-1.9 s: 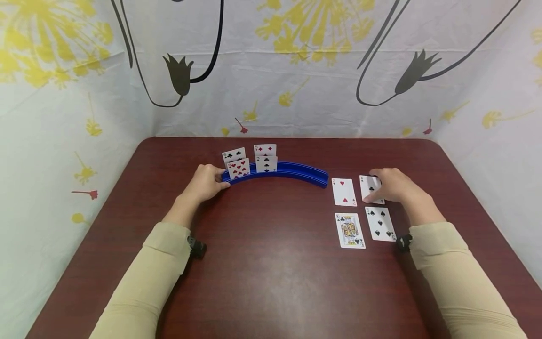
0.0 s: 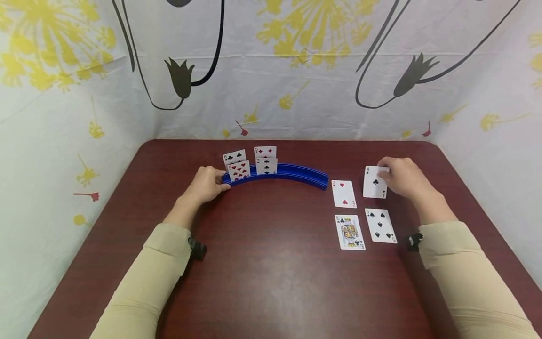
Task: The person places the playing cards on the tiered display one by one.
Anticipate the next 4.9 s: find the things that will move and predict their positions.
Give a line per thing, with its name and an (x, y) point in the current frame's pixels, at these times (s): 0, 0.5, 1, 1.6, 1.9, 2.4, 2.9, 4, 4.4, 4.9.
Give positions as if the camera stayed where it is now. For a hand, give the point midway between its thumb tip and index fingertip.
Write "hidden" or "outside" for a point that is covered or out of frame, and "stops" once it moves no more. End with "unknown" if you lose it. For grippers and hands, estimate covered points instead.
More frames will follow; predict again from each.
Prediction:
ace of clubs card: (375, 182) (373, 173) (368, 166) (359, 161) (352, 159) (341, 157) (331, 155) (307, 154) (298, 155) (294, 159)
right hand: (383, 170) (385, 164) (381, 157) (371, 151) (365, 149) (352, 148) (341, 146) (317, 145) (308, 147) (302, 150)

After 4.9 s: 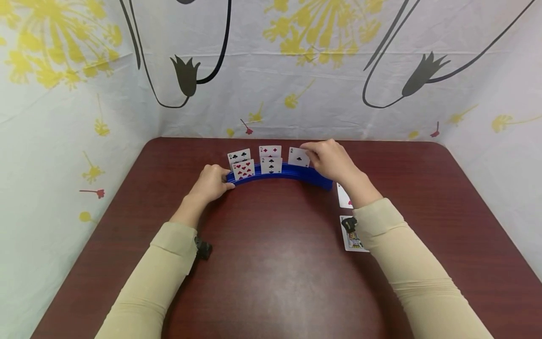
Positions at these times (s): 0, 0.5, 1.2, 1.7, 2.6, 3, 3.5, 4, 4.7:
five of spades card: (385, 226) (385, 226) (385, 226) (385, 226) (385, 226) (385, 226) (385, 226) (387, 226) (387, 211)
right hand: (308, 149) (315, 153) (342, 158) (355, 167) (371, 185) (378, 199) (386, 221) (389, 224) (392, 199)

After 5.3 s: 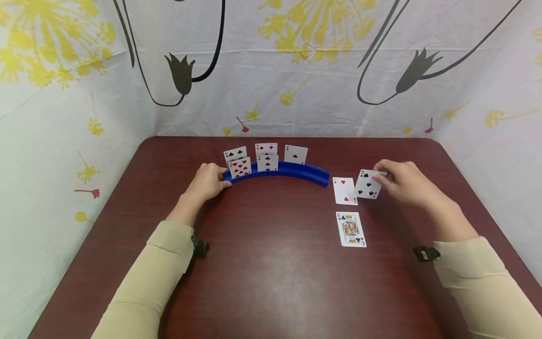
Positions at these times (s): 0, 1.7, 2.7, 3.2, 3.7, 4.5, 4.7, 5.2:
five of spades card: (368, 185) (313, 164) (296, 165) stops
right hand: (379, 176) (324, 160) (305, 161) (302, 160) (315, 160) (334, 168) (336, 170) (342, 182)

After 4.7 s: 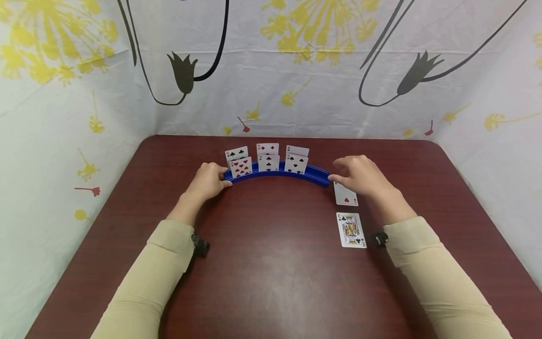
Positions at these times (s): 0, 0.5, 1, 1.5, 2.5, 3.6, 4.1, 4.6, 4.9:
two of hearts card: (346, 193) (346, 193) (344, 189) (346, 187) (345, 165) (325, 158) stops
right hand: (337, 171) (343, 183) (350, 191) (352, 186) (356, 156) (334, 149) (330, 148) (329, 153) (333, 156)

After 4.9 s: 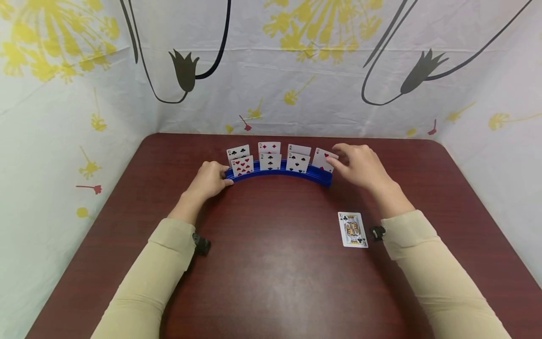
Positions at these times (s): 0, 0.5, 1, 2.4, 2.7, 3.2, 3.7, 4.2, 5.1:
king of clubs card: (353, 230) (353, 230) (353, 230) (353, 230) (352, 229) (349, 220) (341, 203) (335, 178) (323, 169)
right hand: (335, 156) (345, 169) (350, 179) (352, 221) (353, 227) (351, 217) (347, 190) (345, 171) (332, 160)

